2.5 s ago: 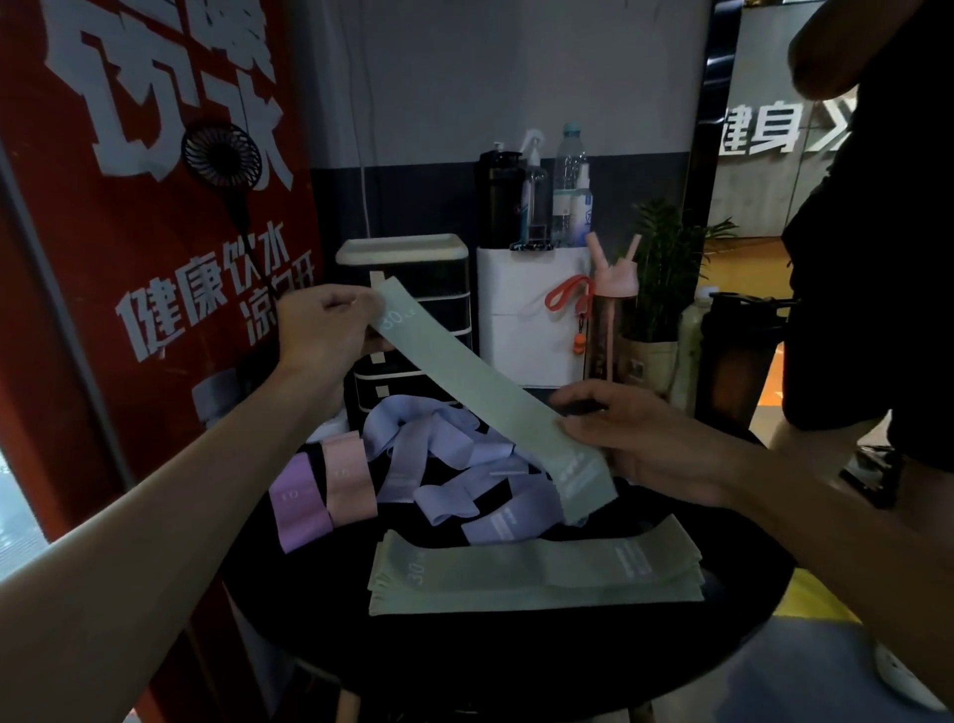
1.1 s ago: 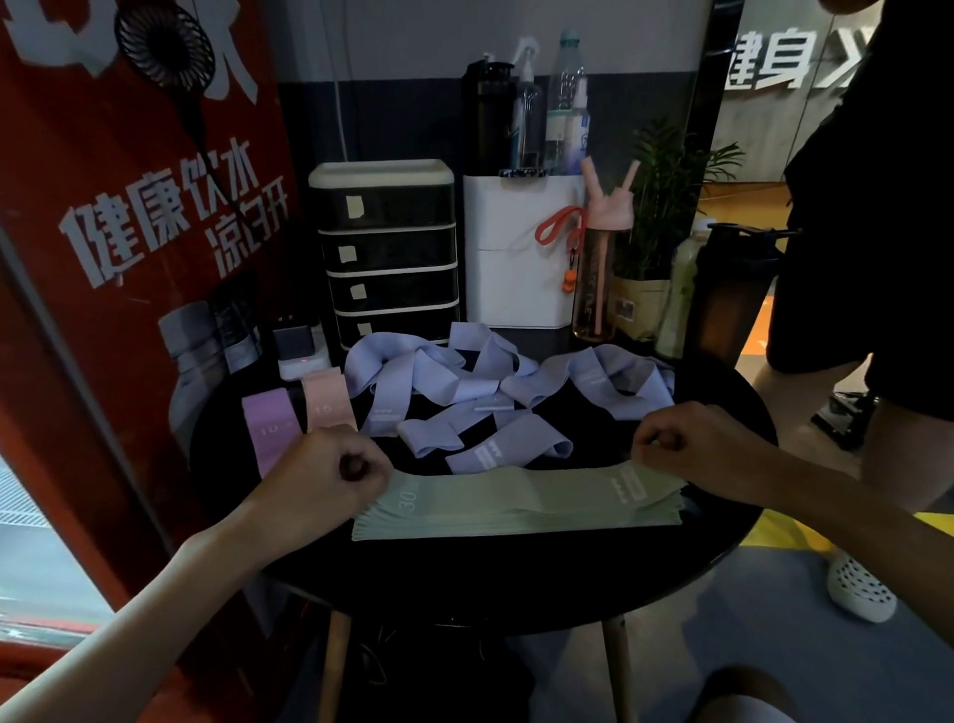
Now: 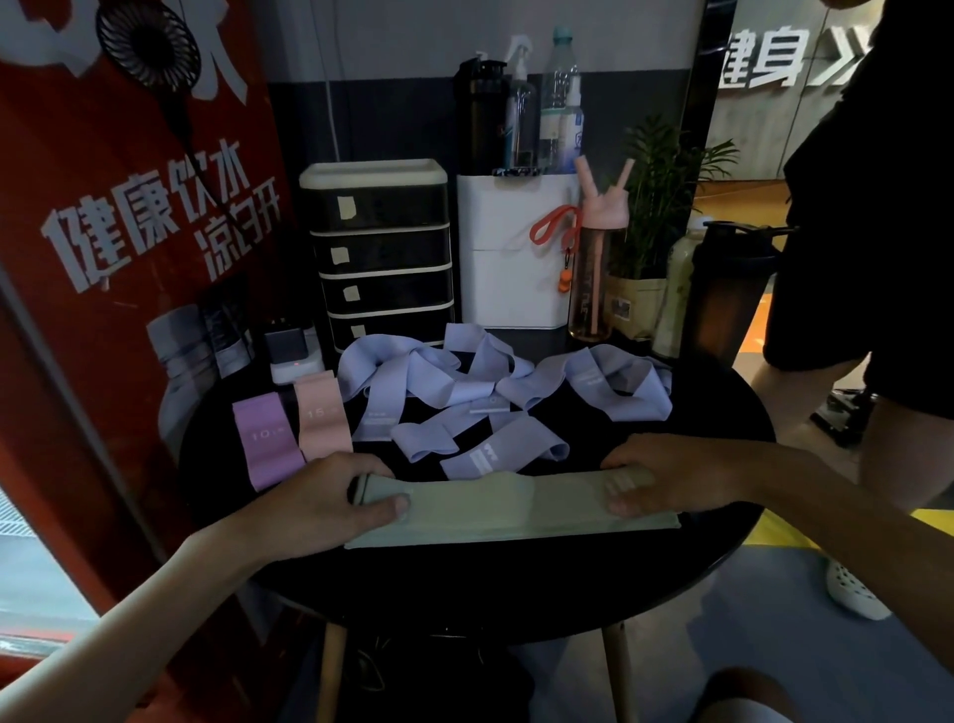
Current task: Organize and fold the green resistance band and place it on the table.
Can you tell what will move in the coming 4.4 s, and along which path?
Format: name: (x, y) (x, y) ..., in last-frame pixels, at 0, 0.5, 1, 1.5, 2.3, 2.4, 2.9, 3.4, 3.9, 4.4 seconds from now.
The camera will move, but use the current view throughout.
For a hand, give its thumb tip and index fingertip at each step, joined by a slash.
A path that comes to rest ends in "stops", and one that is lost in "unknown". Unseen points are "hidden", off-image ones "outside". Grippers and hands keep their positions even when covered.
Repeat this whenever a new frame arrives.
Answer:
stack of green resistance bands: (510, 508) (510, 507) (510, 508) (512, 492) (512, 486) (513, 486) (514, 481) (511, 504) (542, 448) (494, 372)
left hand: (412, 499)/(402, 497) (409, 502)/(400, 497) (405, 505)/(409, 492) (399, 498)/(403, 476) (391, 504)/(370, 454) (397, 504)/(371, 451) (381, 485)/(349, 436) (391, 487)/(372, 448) (475, 368)/(466, 285) (458, 298)/(413, 258)
right hand: (598, 502)/(607, 485) (599, 505)/(623, 480) (605, 511)/(623, 480) (617, 492)/(616, 465) (636, 484)/(634, 451) (632, 484)/(631, 444) (640, 471)/(649, 428) (634, 496)/(641, 482) (488, 366)/(465, 324) (445, 257)/(440, 245)

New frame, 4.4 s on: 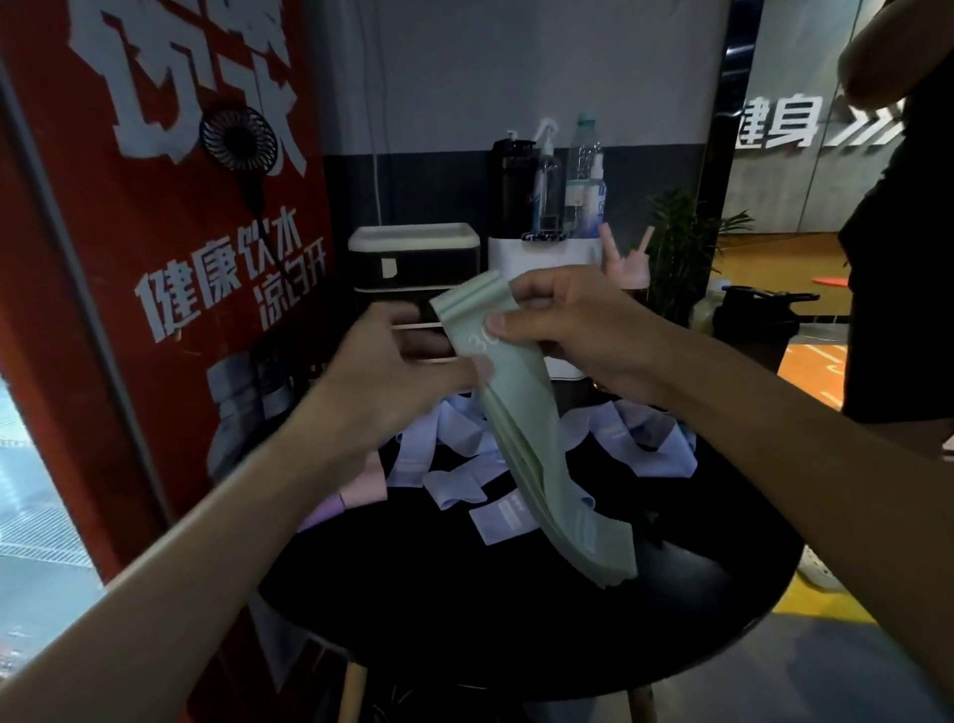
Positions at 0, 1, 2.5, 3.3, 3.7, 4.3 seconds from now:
stack of green resistance bands: (529, 432) (431, 442) (443, 577) (434, 585) (414, 591) (486, 540)
left hand: (498, 365)/(457, 326) (432, 502)/(436, 505) (428, 496)/(423, 514) (425, 505)/(423, 501) (389, 538)/(405, 521) (461, 583)/(449, 478)
right hand: (487, 328)/(481, 316) (434, 358)/(432, 372) (446, 535)/(486, 577) (396, 590)/(437, 579) (410, 608)/(418, 589) (526, 579)/(495, 482)

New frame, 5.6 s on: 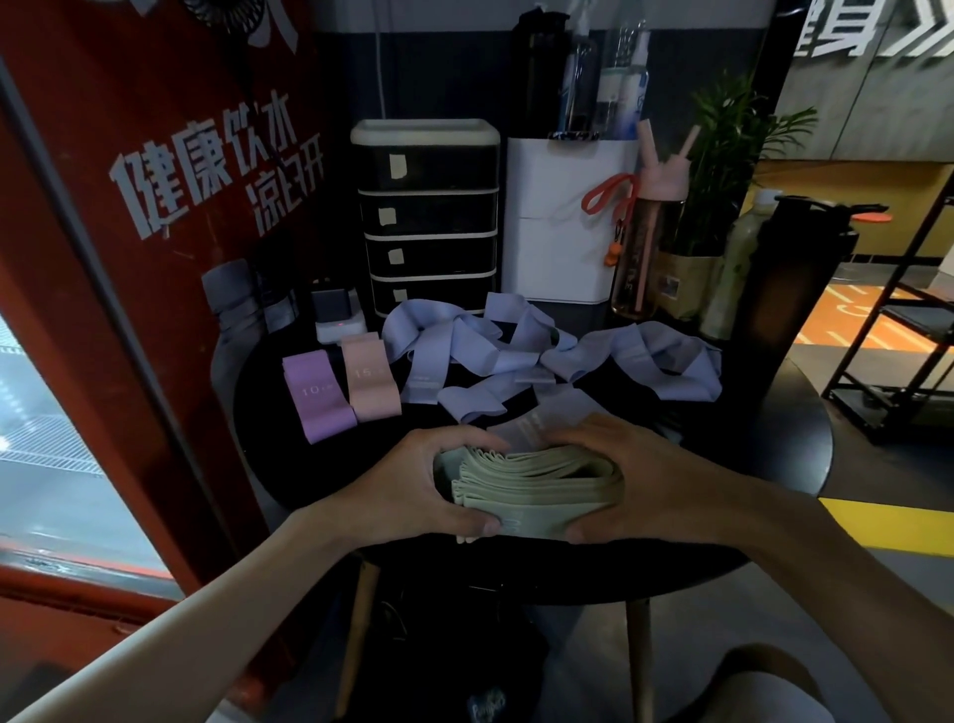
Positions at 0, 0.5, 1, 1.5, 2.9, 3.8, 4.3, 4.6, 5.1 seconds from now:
stack of green resistance bands: (532, 490) (531, 492) (535, 489) (537, 492) (398, 463) (404, 469) (415, 472) (413, 467) (406, 469)
left hand: (494, 523)/(504, 449) (479, 537)/(498, 424) (481, 542)/(498, 417) (490, 531)/(509, 431) (367, 388)/(354, 384) (393, 407)/(394, 372) (412, 445)/(414, 442) (401, 454)/(396, 433) (391, 443)/(390, 426)
right hand: (561, 536)/(536, 438) (561, 531)/(545, 445) (568, 532)/(569, 471) (576, 537)/(591, 494) (422, 448)/(445, 475) (396, 454)/(420, 463) (410, 485)/(431, 443) (411, 527)/(424, 447) (404, 528)/(419, 449)

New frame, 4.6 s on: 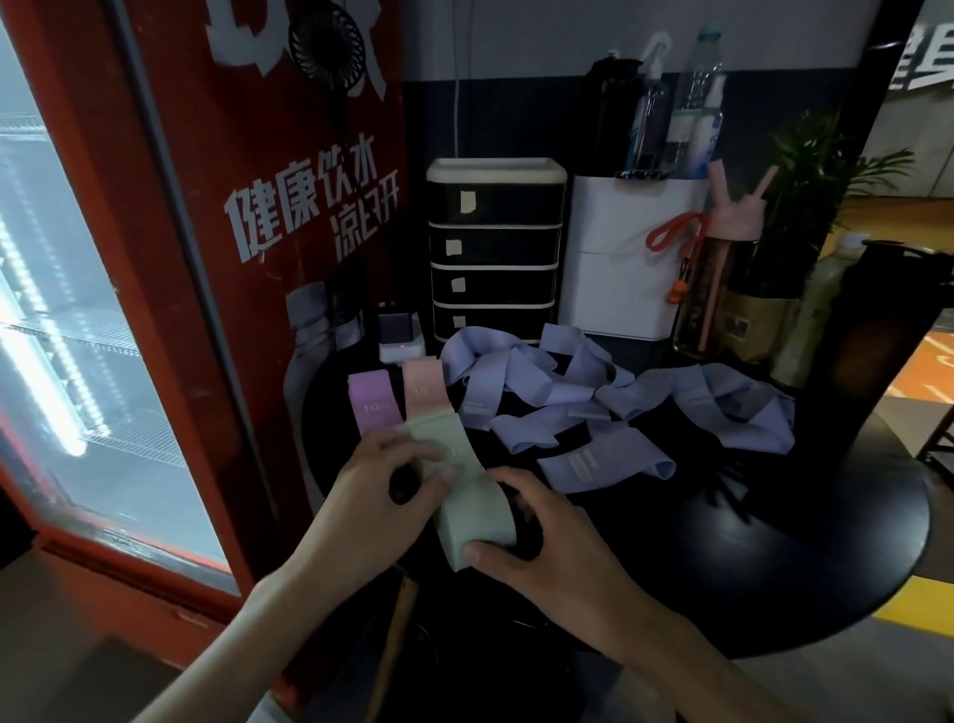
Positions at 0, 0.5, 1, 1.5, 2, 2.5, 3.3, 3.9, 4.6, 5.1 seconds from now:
tangled pile of light purple bands: (611, 385) (611, 385) (611, 385) (611, 385) (611, 385) (611, 385) (610, 381) (629, 376) (646, 387) (646, 387)
left hand: (454, 478)/(451, 457) (446, 466)/(445, 450) (464, 473)/(455, 450) (460, 467)/(456, 455) (433, 453)/(427, 416) (435, 449)/(421, 434) (436, 450)/(426, 421) (433, 455)/(426, 426) (436, 448)/(429, 423) (433, 449)/(418, 431)
right hand: (460, 551)/(477, 473) (454, 552)/(472, 474) (458, 555)/(484, 469) (467, 516)/(478, 472) (457, 477)/(467, 499) (444, 488)/(458, 488) (464, 390)/(456, 337) (594, 367)/(589, 359) (444, 466)/(436, 443) (440, 473)/(436, 419)

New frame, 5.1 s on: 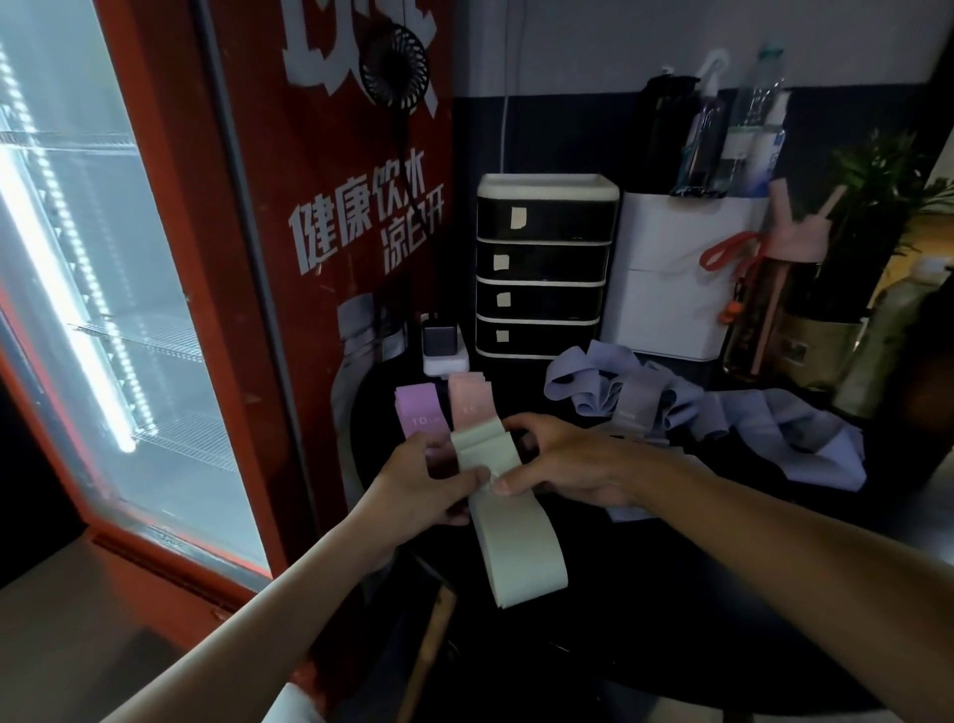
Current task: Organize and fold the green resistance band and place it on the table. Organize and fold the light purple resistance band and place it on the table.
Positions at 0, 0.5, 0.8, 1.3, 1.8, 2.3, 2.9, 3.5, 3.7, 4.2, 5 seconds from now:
stack of green resistance bands: (513, 517) (524, 517) (539, 503) (551, 347) (536, 362) (539, 373) (546, 383) (578, 394) stops
light purple resistance band: (656, 484) (656, 484) (656, 484) (656, 484) (656, 484) (656, 484) (656, 484) (662, 484) (667, 491) (682, 476) (703, 440)
left hand: (489, 469)/(472, 449) (505, 471)/(495, 442) (522, 443)/(515, 385) (535, 306)/(522, 282) (526, 344)/(510, 334) (524, 346)/(519, 344) (536, 374)/(524, 386) (638, 482)/(629, 480) (629, 500)/(623, 496) (614, 461)/(627, 423) (673, 327)/(628, 289)
right hand: (496, 494)/(488, 437) (509, 497)/(500, 416) (522, 480)/(525, 396) (537, 378)/(541, 384) (537, 381)/(567, 390) (538, 386)/(561, 410) (597, 426)/(598, 432) (664, 498)/(658, 458) (669, 489)/(662, 443) (689, 481)/(703, 489) (678, 343)/(673, 318)

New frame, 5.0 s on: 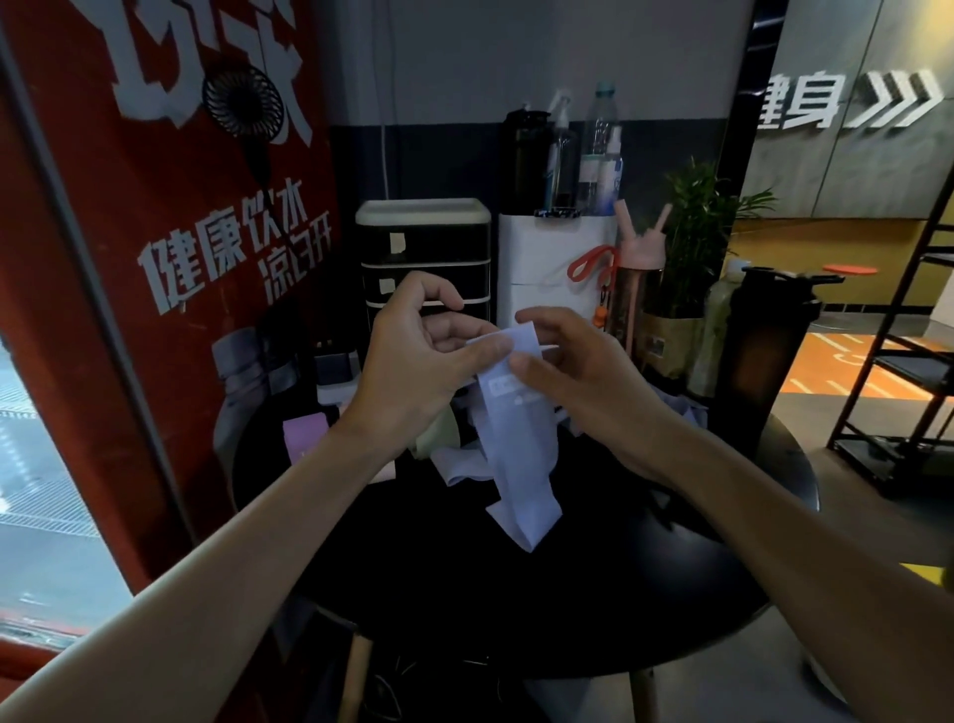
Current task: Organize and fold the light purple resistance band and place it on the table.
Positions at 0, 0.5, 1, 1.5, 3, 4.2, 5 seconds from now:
light purple resistance band: (520, 440) (541, 397) (556, 489) (568, 538) stops
light purple resistance band: (465, 462) (465, 462) (465, 462) (465, 462) (499, 374) (555, 383) (573, 481)
left hand: (504, 340)/(462, 310) (524, 446)/(536, 443) (488, 496)/(491, 467) (469, 519)/(468, 522) (472, 356)/(477, 367) (534, 397)/(547, 406) (461, 472)/(457, 462)
right hand: (513, 354)/(509, 332) (568, 287)/(578, 324) (687, 419)/(683, 418) (695, 528)/(690, 529) (565, 443)/(562, 428) (612, 279)/(618, 293) (700, 447)/(701, 443)

